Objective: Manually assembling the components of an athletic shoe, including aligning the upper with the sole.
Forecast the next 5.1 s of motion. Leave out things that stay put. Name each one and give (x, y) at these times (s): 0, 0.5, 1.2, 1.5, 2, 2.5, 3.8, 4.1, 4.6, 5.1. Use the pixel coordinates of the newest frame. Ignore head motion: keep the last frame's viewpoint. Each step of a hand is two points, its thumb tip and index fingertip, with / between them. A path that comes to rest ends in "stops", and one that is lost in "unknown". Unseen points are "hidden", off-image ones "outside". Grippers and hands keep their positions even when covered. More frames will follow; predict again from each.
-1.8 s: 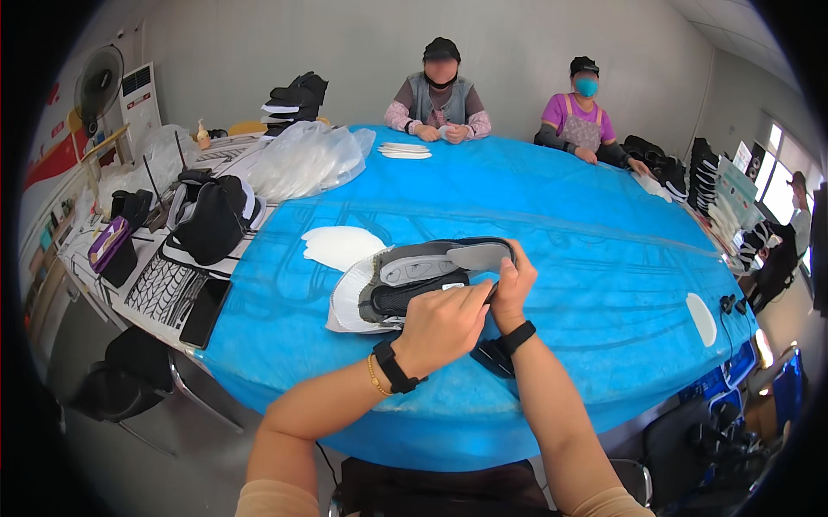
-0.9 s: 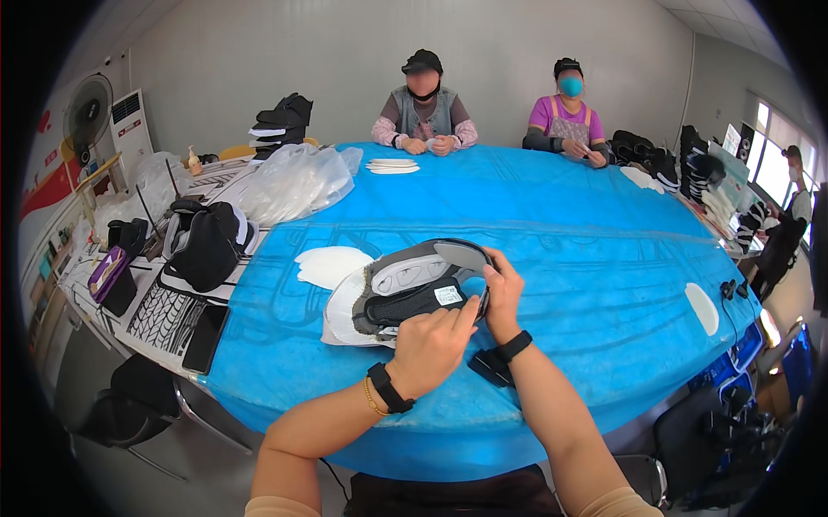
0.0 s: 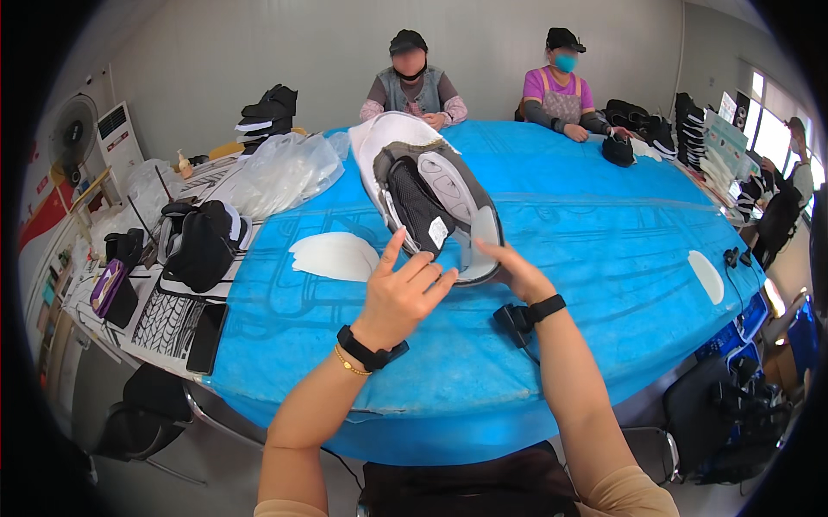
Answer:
black shoe upper with gray and white lining: (427, 200) (457, 178) (434, 201) (428, 213) (425, 220) (467, 244) (487, 272) (479, 274) (507, 278) (507, 276)
left hand: (436, 278)/(450, 272) (406, 249)/(387, 223) (405, 249)/(408, 272) (402, 245)/(408, 256) (403, 248)/(402, 257) (408, 266)/(406, 266) (419, 273)/(427, 270) (422, 270)/(433, 272) (443, 276)/(448, 270) (437, 280)/(440, 273)
right hand: (486, 233)/(474, 230) (478, 237)/(484, 226) (475, 237)/(459, 244) (474, 238)/(461, 241) (460, 242)/(446, 264) (422, 286)/(418, 283) (441, 292)/(441, 265) (436, 292)/(448, 257) (445, 293)/(454, 266) (494, 338)/(498, 334)

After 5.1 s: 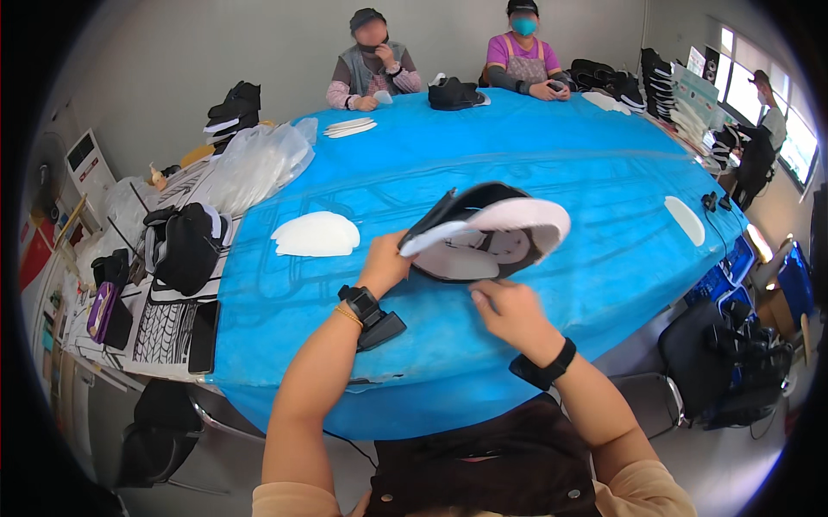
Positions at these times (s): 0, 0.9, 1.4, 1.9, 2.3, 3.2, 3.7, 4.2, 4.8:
black shoe upper with gray and white lining: (484, 233) (478, 297) (487, 222) (586, 225) (542, 243) (487, 315) (520, 313) (525, 346) (523, 351)
left hand: (416, 245)/(417, 238) (501, 330)/(498, 314) (535, 248)/(532, 219) (492, 275)/(447, 228) (469, 300)/(461, 285) (562, 337)/(555, 309) (547, 313)/(537, 297) (533, 324)/(530, 305) (531, 330)/(528, 309)
right hand: (478, 292)/(482, 289) (512, 316)/(517, 294) (547, 261)/(551, 273) (567, 278)/(559, 290) (559, 295)/(564, 311) (567, 310)/(553, 259) (564, 304)/(555, 277) (585, 322)/(567, 320) (578, 324)/(565, 308)

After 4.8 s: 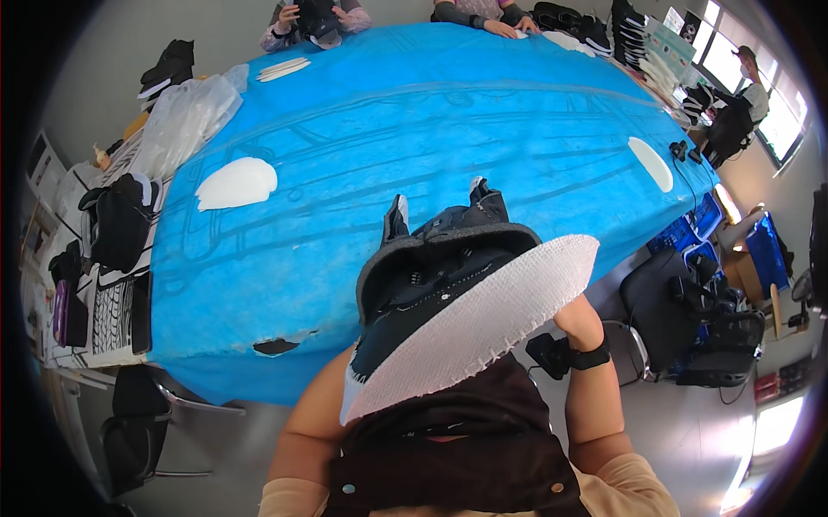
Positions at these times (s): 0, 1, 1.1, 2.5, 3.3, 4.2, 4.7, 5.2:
black shoe upper with gray and white lining: (459, 300) (465, 334) (463, 334) (494, 269) (480, 299) (476, 295) (454, 293) (452, 278)
left hand: (470, 275)/(466, 250) (478, 287)/(474, 254) (481, 286)/(477, 252) (486, 375)/(463, 359) (433, 313)/(427, 335) (484, 409)/(434, 411) (466, 421)/(420, 434) (468, 402)/(427, 408)
right hand: (522, 271)/(507, 251) (500, 288)/(503, 227) (501, 286)/(506, 227) (520, 360)/(527, 348) (489, 423)/(509, 411) (529, 374)/(536, 365) (467, 349)/(474, 348) (476, 345)/(483, 336)

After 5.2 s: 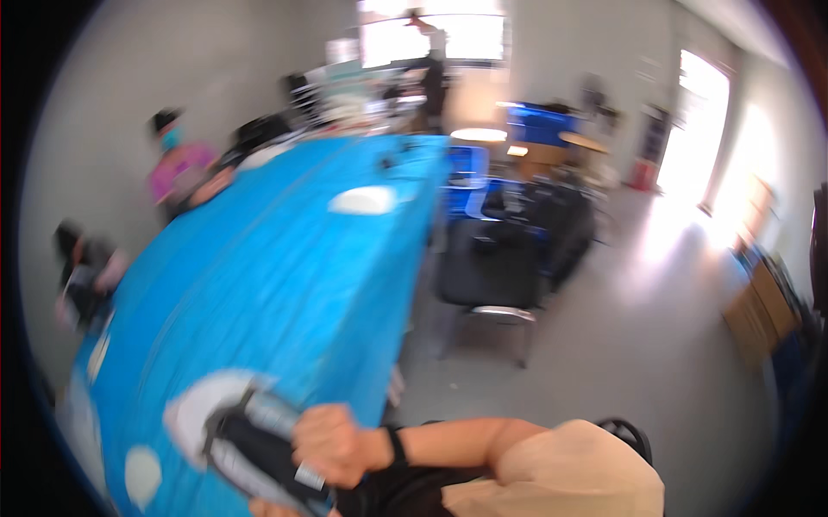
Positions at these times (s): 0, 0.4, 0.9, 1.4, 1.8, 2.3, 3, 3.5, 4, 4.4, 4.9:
black shoe upper with gray and white lining: (252, 446) (261, 410) (199, 388) (136, 328) (135, 348) (151, 377) (143, 393) (153, 411) (155, 398) (149, 369) (135, 377)
left hand: (330, 507)/outside (339, 489)/(306, 491) (275, 475)/(253, 479) (173, 422)/(166, 421) (138, 423)/(125, 408) (167, 433)/(158, 412) (127, 448)/(136, 433) (131, 434)/(124, 424) (147, 437)/(124, 416) (123, 432)/(129, 427) (192, 457)/(168, 423)
right hand: (314, 468)/(316, 458) (331, 449)/(343, 443) (302, 430)/(283, 398) (173, 362)/(179, 380) (173, 384)/(172, 387) (186, 407)/(186, 409) (194, 412)/(191, 420) (203, 413)/(201, 421) (203, 401)/(204, 407) (192, 396)/(187, 402) (189, 416)/(186, 421)

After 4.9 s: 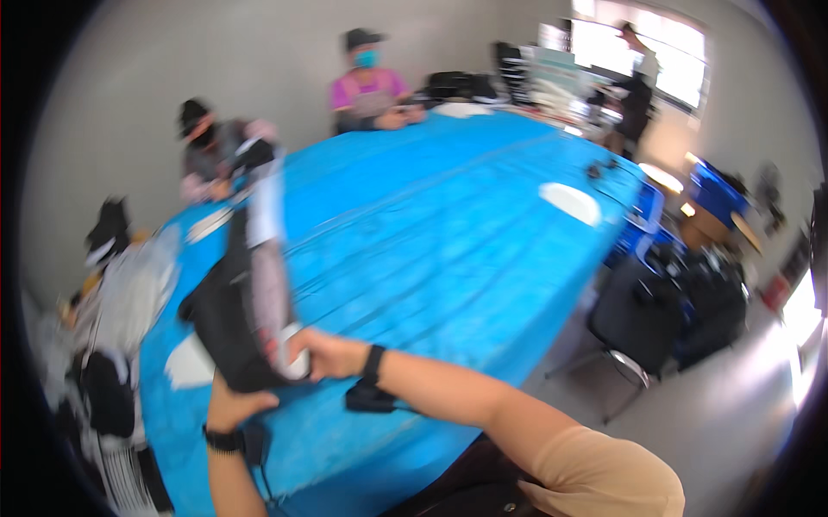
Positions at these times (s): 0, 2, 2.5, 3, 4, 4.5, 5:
black shoe upper with gray and white lining: (243, 287) (267, 285) (271, 280) (250, 289) (232, 307) (231, 301) (220, 309)
right hand: (290, 347)/(282, 349) (254, 329)/(252, 358) (254, 334)/(268, 366) (263, 317)/(264, 346) (295, 302)/(277, 324) (274, 319)/(256, 312) (282, 317)/(262, 319)

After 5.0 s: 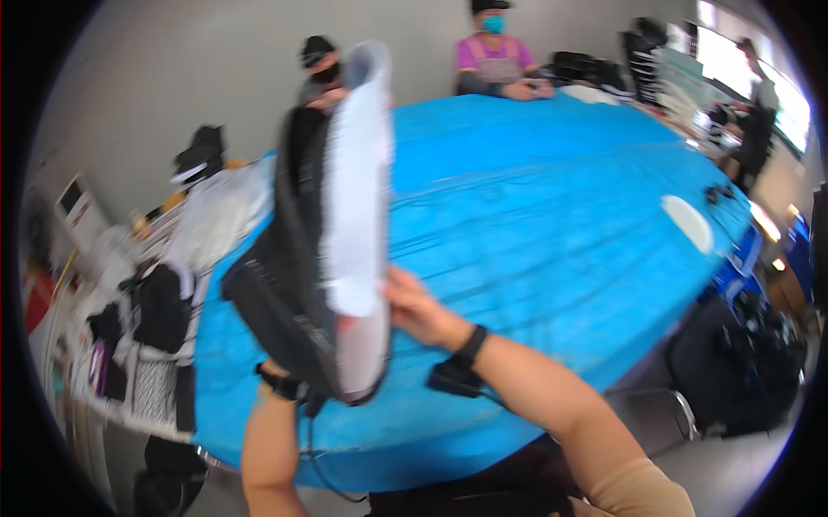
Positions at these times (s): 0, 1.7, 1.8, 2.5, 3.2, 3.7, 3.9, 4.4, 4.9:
black shoe upper with gray and white lining: (317, 246) (299, 277) (302, 283) (301, 288) (295, 295) (288, 302) (297, 296) (363, 212) (323, 222)
left hand: (333, 329)/(342, 319) (347, 315)/(333, 278) (347, 317)/(332, 280) (356, 314)/(356, 282) (354, 312)/(358, 290) (363, 321)/(368, 300) (366, 322)/(374, 304) (327, 286)/(331, 269) (353, 301)/(351, 282)
right hand: (388, 268)/(363, 266) (371, 318)/(356, 305) (371, 327)/(355, 319) (374, 339)/(347, 295) (373, 345)/(353, 286) (382, 298)/(353, 277) (387, 293)/(357, 292) (392, 275)/(386, 277) (394, 264)/(408, 242)

